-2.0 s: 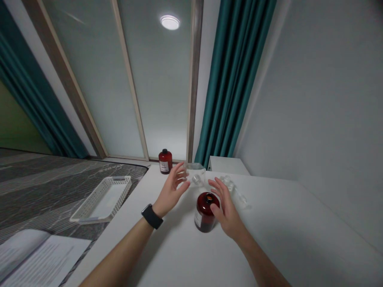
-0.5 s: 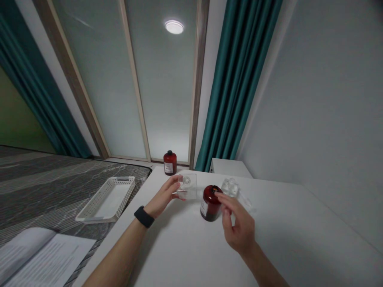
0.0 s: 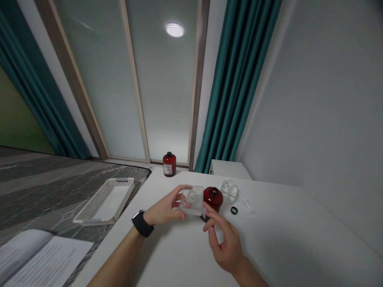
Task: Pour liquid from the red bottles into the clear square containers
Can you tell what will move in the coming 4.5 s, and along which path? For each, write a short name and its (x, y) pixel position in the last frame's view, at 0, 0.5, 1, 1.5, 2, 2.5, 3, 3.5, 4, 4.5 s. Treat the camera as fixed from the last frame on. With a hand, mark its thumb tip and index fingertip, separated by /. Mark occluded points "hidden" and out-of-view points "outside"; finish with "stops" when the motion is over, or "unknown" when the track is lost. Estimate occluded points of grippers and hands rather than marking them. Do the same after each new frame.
red bottle with white label: (212, 202) (212, 202) (210, 203) (207, 193) stops
clear square container: (191, 200) (188, 201) (188, 203) (188, 204) (202, 216) (213, 227) stops
small black bottle cap: (234, 210) (234, 210) (234, 210) (234, 210) (234, 210) (236, 209) (234, 210) (226, 212) (216, 218) (216, 219)
left hand: (189, 214)/(192, 189) (188, 213)/(188, 189) (187, 212)/(188, 193) (186, 213)/(186, 196) (200, 229)/(200, 205) (210, 241)/(209, 218) stops
right hand: (211, 227)/(207, 214) (224, 209)/(222, 200) (212, 208)/(221, 187) (208, 198)/(215, 178) (238, 204)/(232, 199) (235, 209)/(235, 207) (233, 210)/(230, 206) (226, 213)/(227, 212) (217, 221)/(214, 221) (220, 223)/(216, 219)

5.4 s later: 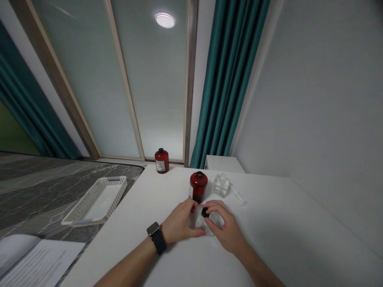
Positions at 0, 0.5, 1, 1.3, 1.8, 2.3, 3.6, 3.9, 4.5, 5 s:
small black bottle cap: (205, 212) (206, 212) (205, 211) (204, 210) (208, 178) (199, 172) (194, 177) stops
left hand: (203, 234)/(199, 211) (202, 234)/(199, 211) (202, 234)/(200, 211) (200, 233)/(198, 211) (196, 225)/(196, 202) (187, 192)/(187, 182) (196, 193)/(193, 177) stops
right hand: (207, 217)/(206, 215) (206, 217)/(204, 213) (206, 215)/(205, 213) (208, 214)/(204, 206) (209, 182)/(208, 179) (202, 174)/(199, 173) (200, 178)/(194, 176) (200, 178)/(195, 176) (200, 178)/(195, 178) (201, 178)/(196, 172)

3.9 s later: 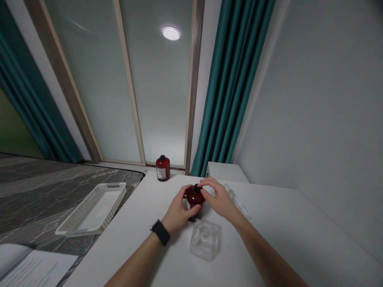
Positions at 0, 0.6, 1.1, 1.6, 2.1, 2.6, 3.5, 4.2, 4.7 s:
right hand: (203, 189)/(198, 187) (203, 190)/(198, 189) (204, 189)/(199, 182) (204, 189)/(199, 185) (201, 193)/(196, 190) (198, 193)/(195, 186) (197, 194)/(194, 181) (199, 195)/(195, 178) (199, 196)/(195, 178)

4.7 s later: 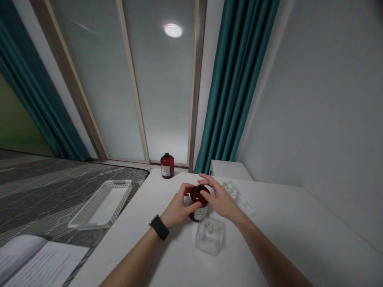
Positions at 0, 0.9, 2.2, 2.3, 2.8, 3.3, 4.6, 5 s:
red bottle with white label: (199, 203) (200, 204) (188, 193) stops
clear square container: (209, 236) (209, 236) (209, 236) (209, 236) (209, 236) (213, 227) (217, 224) (212, 224)
small black bottle cap: (201, 189) (202, 190) (189, 178) stops
white pump dispenser with tube: (246, 206) (246, 206) (246, 206) (246, 206) (246, 206) (246, 206) (251, 196) (237, 206)
left hand: (199, 203)/(196, 189) (200, 203)/(197, 189) (186, 188)/(184, 176) (182, 185)/(181, 175) (197, 243)/(201, 215) (206, 240)/(205, 217) (209, 233)/(209, 212) (205, 235)/(203, 214)
right hand: (203, 192)/(199, 175) (205, 193)/(200, 174) (213, 215)/(203, 208) (213, 215)/(204, 207) (218, 211)/(209, 204) (229, 205)/(222, 200) (248, 194)/(249, 190) (235, 206)/(232, 202)

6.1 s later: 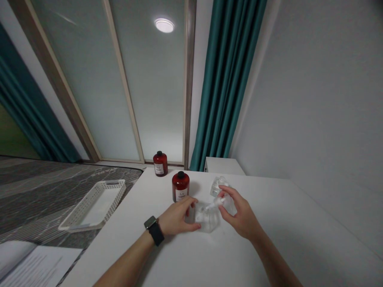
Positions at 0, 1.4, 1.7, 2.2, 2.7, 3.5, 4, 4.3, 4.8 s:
white pump dispenser with tube: (223, 200) (207, 207) stops
right hand: (221, 205)/(218, 188) (207, 213)/(207, 191) stops

